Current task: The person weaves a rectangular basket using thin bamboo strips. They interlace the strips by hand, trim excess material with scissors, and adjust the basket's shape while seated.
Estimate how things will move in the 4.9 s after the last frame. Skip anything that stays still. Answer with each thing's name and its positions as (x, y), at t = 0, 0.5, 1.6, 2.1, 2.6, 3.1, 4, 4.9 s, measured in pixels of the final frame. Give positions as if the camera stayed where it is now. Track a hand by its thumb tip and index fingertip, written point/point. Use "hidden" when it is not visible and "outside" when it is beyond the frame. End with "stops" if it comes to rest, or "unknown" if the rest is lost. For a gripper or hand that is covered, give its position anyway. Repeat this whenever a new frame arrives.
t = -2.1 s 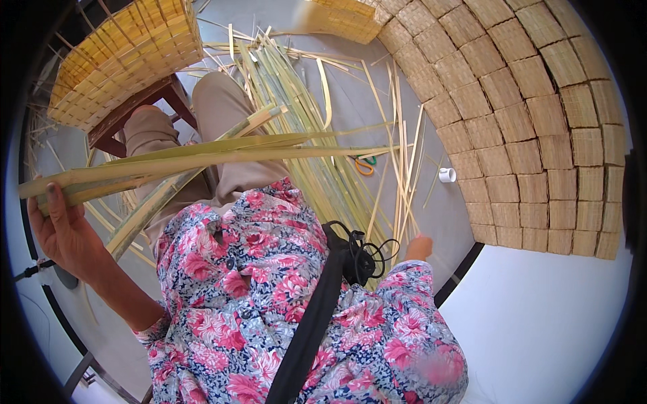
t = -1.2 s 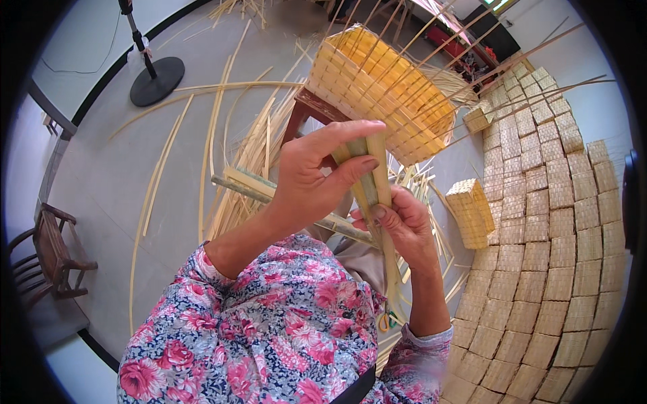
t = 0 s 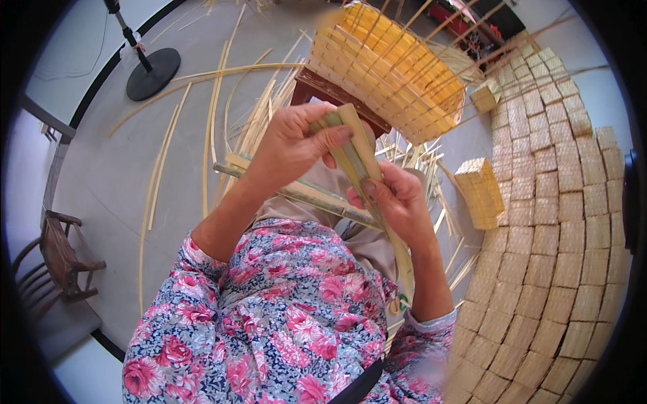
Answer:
bundle of long bamboo strips: (366, 177) (364, 154) (392, 75) (400, 66) (404, 62) (404, 60) (367, 21) (389, 116)
left hand: (348, 133)/(354, 125) (301, 52)/(308, 50) (305, 13)/(310, 12) (320, 4)/(322, 4) outside outside/(319, 1) outside outside
right hand: (369, 180)/(356, 176) (394, 222)/(381, 215) (470, 161)/(464, 163) (476, 157)/(469, 156) (480, 154)/(474, 152) (488, 142)/(486, 143) (486, 122)/(481, 121) (424, 157)/(418, 161)

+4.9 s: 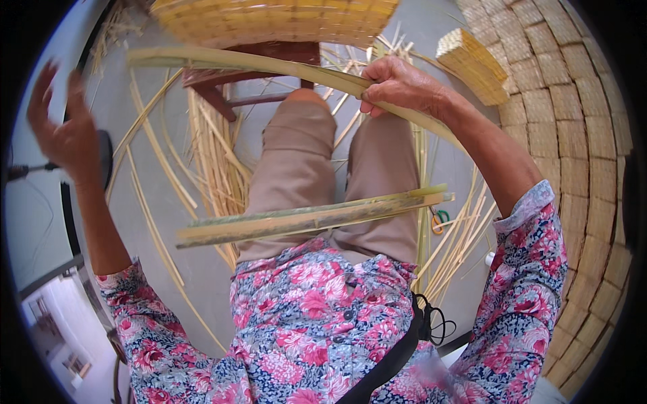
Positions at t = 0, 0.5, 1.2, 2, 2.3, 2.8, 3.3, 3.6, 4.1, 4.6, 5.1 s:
bundle of long bamboo strips: (298, 71) (330, 95) (315, 96) (273, 78) (262, 79) (244, 68) (229, 93) (237, 93) (273, 94) (286, 99) (275, 96)
bundle of short green bamboo strips: (318, 217) (318, 217) (338, 225) (373, 213) (358, 212) (354, 211) (354, 211) (354, 211) hidden hidden hidden
green and orange scissors: (437, 217) (437, 217) (437, 217) (437, 217) (437, 217) (437, 217) (437, 217) (442, 238) (462, 206) (394, 240) (409, 253)
left hand: (87, 76)/(70, 61) (323, 104)/(320, 92) (309, 103)/(300, 110) (238, 97)/(236, 107) (226, 97)/(224, 106) (195, 89)/(193, 99) (193, 106)/(183, 118) (202, 106)/(193, 118) (238, 110)/(234, 118) (280, 106)/(273, 109) (276, 100)/(271, 111)
right hand: (367, 95)/(363, 100) (348, 103)/(341, 108) (341, 227)/(347, 220) (363, 212)/(361, 216) (348, 216)/(350, 220) (437, 235)/(439, 230) (426, 232)/(429, 226) (435, 231)/(439, 227) (483, 193)/(479, 189) (406, 209)/(381, 196) (446, 229)/(382, 242)

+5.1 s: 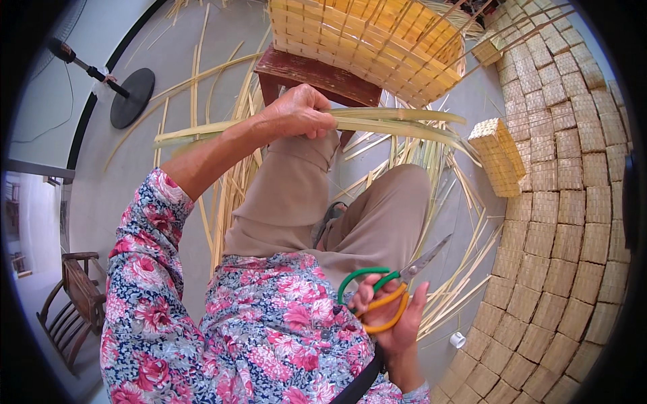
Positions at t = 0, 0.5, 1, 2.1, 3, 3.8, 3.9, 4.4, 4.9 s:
bundle of long bamboo strips: (334, 120) (337, 135) (326, 160) (288, 179) (275, 201) (263, 217) (257, 219) (209, 223) (221, 221)
green and orange scissors: (394, 285) (356, 229) (334, 216) (303, 227) (312, 231) (322, 233) (321, 233) (354, 245) (345, 250)
left hand: (333, 124)/(325, 131) (339, 141)/(329, 152) (333, 167)/(323, 173) (291, 185)/(285, 190) (293, 202)/(290, 215) (296, 210)/(293, 225) (294, 208)/(291, 223) (242, 205)/(244, 219) (258, 205)/(259, 218)
right hand: (428, 279)/(373, 271) (343, 243)/(344, 230) (320, 225)/(324, 220) (298, 238)/(303, 239) (311, 240)/(320, 243) (316, 241)/(326, 246) (317, 243)/(326, 248) (340, 254)/(366, 250) (367, 244)/(368, 215)

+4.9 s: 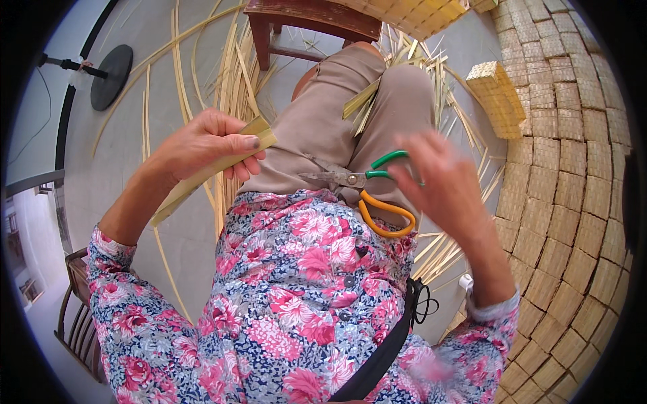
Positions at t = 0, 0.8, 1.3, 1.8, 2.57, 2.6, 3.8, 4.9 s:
bundle of long bamboo strips: (212, 167) outside outside (546, 10) (557, 21) (562, 27) (293, 98) (271, 131)
green and orange scissors: (364, 184) (364, 184) (364, 184) (364, 184) (364, 184) (364, 184) (378, 181) (396, 206)
left hand: (258, 138)/(260, 158) outside unknown
right hand: (393, 175)/(393, 137) (398, 14)/outside outside (507, 19)/outside (544, 30)/(544, 6) (555, 29)/(554, 10) (360, 192)/(372, 176) (382, 230)/(388, 213)

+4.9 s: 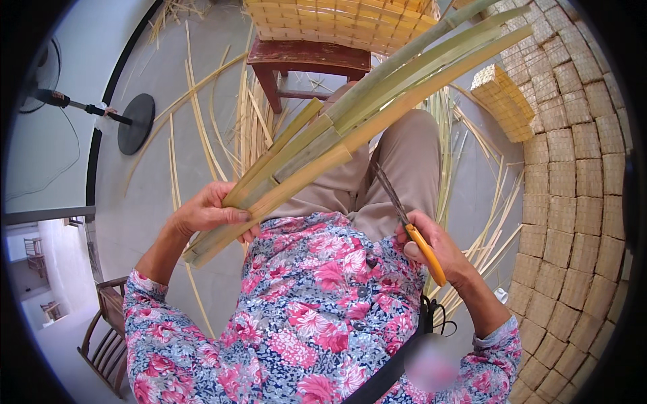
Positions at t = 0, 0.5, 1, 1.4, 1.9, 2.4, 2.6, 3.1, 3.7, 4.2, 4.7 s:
bundle of long bamboo strips: (288, 170) (287, 187) (275, 186) (258, 186) (247, 190) (251, 192) (253, 191) (228, 150) (312, 134) (281, 149) (246, 170)
green and orange scissors: (408, 224) (387, 211) (379, 205) (354, 201) (343, 202) (344, 191) (345, 193) (371, 217) (428, 211) (425, 217) (431, 216)
pair of flat bamboo strips: hidden hidden hidden hidden hidden hidden hidden (363, 154) (331, 158) (350, 118) (321, 122)
left hand: (248, 217)/(259, 210) (253, 223)/(265, 214) (240, 220)/(253, 210) (227, 217)/(236, 210) (221, 220)/(229, 215) (223, 224)/(232, 218) (226, 223)/(234, 217) (216, 195)/(226, 186) (341, 147)/(320, 143) (325, 189)/(305, 181) (302, 218)/(289, 207)
right hand: (396, 248)/(402, 232) (368, 233)/(375, 214) (357, 224)/(364, 218) (337, 219)/(351, 215) (328, 224)/(342, 225) (326, 216)/(342, 220) (333, 218)/(346, 219) (364, 241)/(382, 239) (418, 213)/(426, 218) (413, 212)/(415, 213) (380, 174)/(385, 174)

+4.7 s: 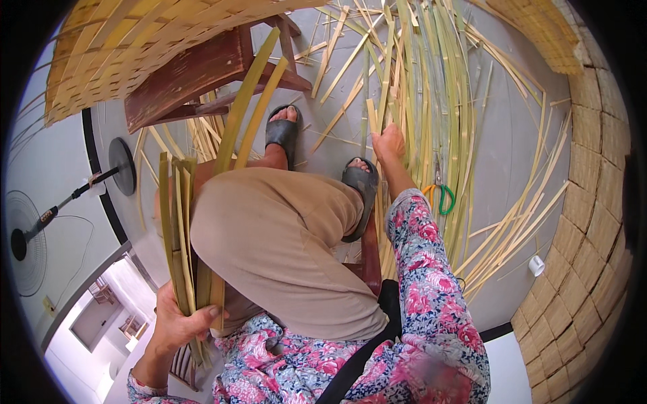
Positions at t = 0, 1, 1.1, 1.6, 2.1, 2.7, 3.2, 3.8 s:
bundle of long bamboo strips: (180, 247) (181, 225) (168, 231) (222, 257) (158, 252) (273, 210) (251, 222) (255, 242)
pair of flat bamboo strips: (231, 157) (230, 197) (225, 190) (274, 275) (289, 236) (278, 247) (282, 253) (282, 253)
single green bamboo strip: (366, 101) (583, 163) hidden (254, 233) (282, 219) (279, 243) stops
single green bamboo strip: hidden hidden hidden hidden hidden hidden (271, 189) (254, 182)
left hand: (216, 308)/(212, 289) (200, 292)/(197, 254) (193, 304)/(188, 273) (213, 296)/(218, 270) (171, 296)/(165, 270) (303, 216)/(296, 183) (209, 191)/(210, 185) (175, 189)/(170, 185)
right hand: (377, 135)/(385, 133) (523, 209)/(528, 195) (549, 252)/(556, 234) (359, 247)/(332, 240) (375, 227)/(351, 222) (335, 268)/(333, 259) (388, 184)/(383, 174) (404, 181)/(414, 179)

